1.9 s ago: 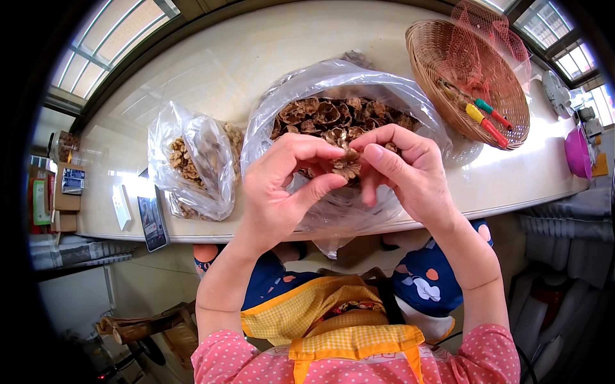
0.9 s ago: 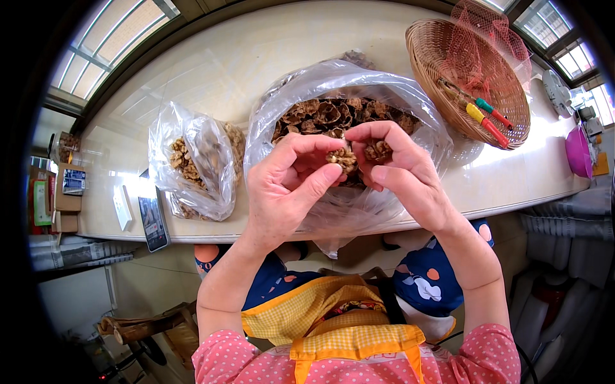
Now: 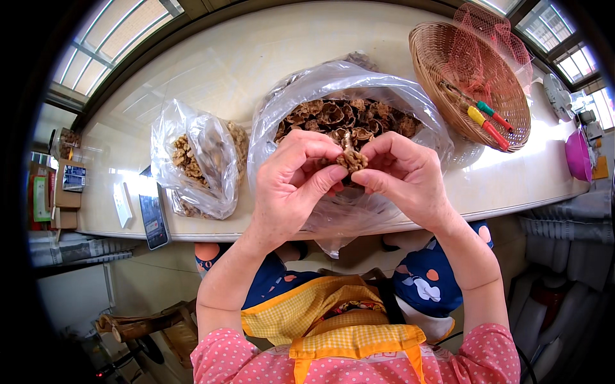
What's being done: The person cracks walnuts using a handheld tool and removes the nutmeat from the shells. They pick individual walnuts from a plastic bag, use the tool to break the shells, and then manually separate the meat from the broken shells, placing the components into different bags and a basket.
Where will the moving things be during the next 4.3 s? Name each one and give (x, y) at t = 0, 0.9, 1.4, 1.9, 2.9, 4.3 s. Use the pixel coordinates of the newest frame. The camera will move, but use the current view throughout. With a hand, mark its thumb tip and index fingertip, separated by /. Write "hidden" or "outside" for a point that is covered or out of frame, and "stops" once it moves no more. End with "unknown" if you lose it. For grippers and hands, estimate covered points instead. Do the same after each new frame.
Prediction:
nutcracker with red, yellow and green handles: (480, 113) (480, 113) (480, 113) (480, 113) (484, 111) (443, 191)
shelled walnut kernel: (352, 160) (240, 120) (173, 158) hidden hidden hidden
left hand: (340, 174)/(342, 157) (238, 137)/(225, 130) (179, 158)/(173, 145) (459, 106)/(461, 97) (465, 86)/(472, 68) (368, 149)/(368, 120)
right hand: (357, 174)/(360, 159) (372, 155)/(360, 142) (373, 152)/(370, 141) (466, 120)/(483, 104) (465, 125)/(461, 125) (467, 229)/(430, 156)

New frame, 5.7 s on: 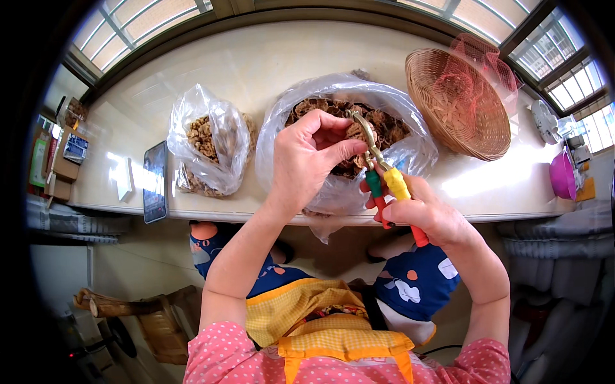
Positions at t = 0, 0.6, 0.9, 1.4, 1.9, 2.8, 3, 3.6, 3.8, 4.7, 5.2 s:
nutcracker with red, yellow and green handles: (381, 175) (380, 170) (378, 168) (378, 169) (371, 169) (351, 171) (353, 170) (368, 167) stops
walnut in its shell: (357, 133) (355, 128) (351, 129) (352, 128) (337, 136) (333, 147) (335, 146) (340, 143) stops
left hand: (358, 145)/(348, 127) (355, 140)/(343, 125) (352, 140)/(339, 125) (351, 139)/(339, 125) (344, 143)/(333, 105) (325, 162)/(343, 134) (327, 161)/(345, 135) (336, 159)/(354, 131) (332, 160)/(350, 131) stops
right hand: (388, 208)/(369, 190) (385, 195)/(378, 190) (387, 198)/(365, 185) (381, 192)/(373, 187) (378, 191)/(373, 186) (359, 193)/(369, 193) (363, 195)/(369, 187) (369, 189)/(372, 169) (370, 190)/(373, 173) (375, 195)/(374, 174) (373, 190)/(376, 178)

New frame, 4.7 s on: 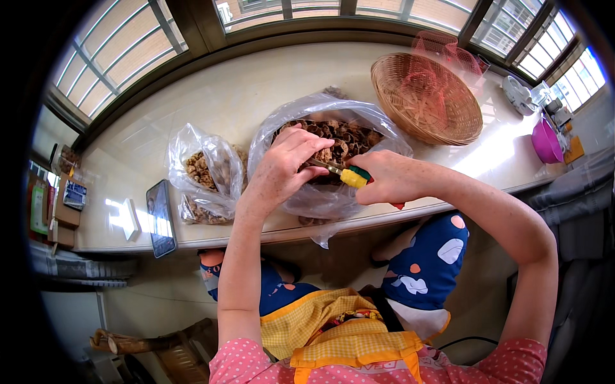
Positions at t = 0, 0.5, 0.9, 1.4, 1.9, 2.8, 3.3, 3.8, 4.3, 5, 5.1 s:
nutcracker with red, yellow and green handles: (355, 176) (355, 174) (359, 177) (360, 175) (357, 172) (358, 161) (374, 137) (458, 118) (435, 115) stops
walnut in its shell: (321, 156) (321, 155) (322, 160) (322, 159) (322, 156) (319, 150) (314, 133) (311, 144) (318, 150) stops
left hand: (319, 172)/(331, 142) (322, 172)/(329, 142) (324, 179)/(330, 146) (327, 178)/(329, 147) (325, 175)/(331, 144) (328, 167)/(334, 136) (307, 139)/(307, 118) (302, 142)/(312, 127) (309, 150)/(317, 136) (306, 144)/(314, 130) (310, 144)/(318, 129)
right hand: (362, 197)/(360, 180) (360, 193)/(362, 183) (368, 198)/(367, 191) (370, 197)/(363, 186) (366, 188)/(358, 176) (367, 184)/(356, 171) (365, 156)/(367, 156) (459, 136)/(458, 122) (429, 129)/(433, 108) (427, 307)/(429, 299) (429, 305)/(432, 301)

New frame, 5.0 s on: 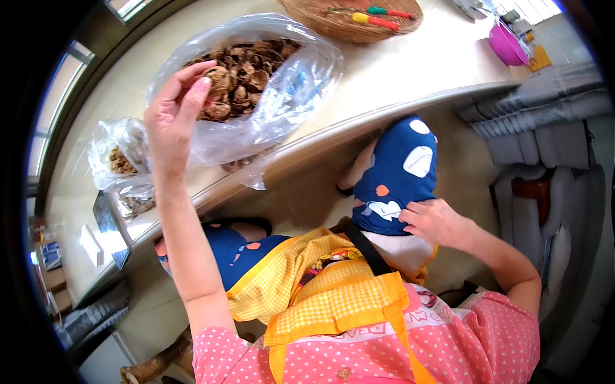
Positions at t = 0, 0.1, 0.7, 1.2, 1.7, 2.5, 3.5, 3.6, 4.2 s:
walnut in its shell: (217, 80) (221, 79) (215, 76) (218, 71) (232, 64) (243, 60) (249, 60) (249, 60) (253, 54)
left hand: (203, 82)/(210, 65) (208, 80)/(215, 62) (199, 79)/(209, 64) (210, 77)/(212, 58) (227, 79)/(224, 54) (232, 73)/(230, 51) (232, 73)/(234, 62) (233, 72)/(236, 62) (231, 72)/(230, 58)
right hand: (409, 231)/(409, 222) (411, 229)/(413, 223) (426, 227)/(425, 222) (273, 81)/(269, 73) (238, 68)/(233, 54) (254, 60)/(243, 48) (255, 66)/(244, 49) (255, 66)/(244, 49) (263, 67)/(249, 44)

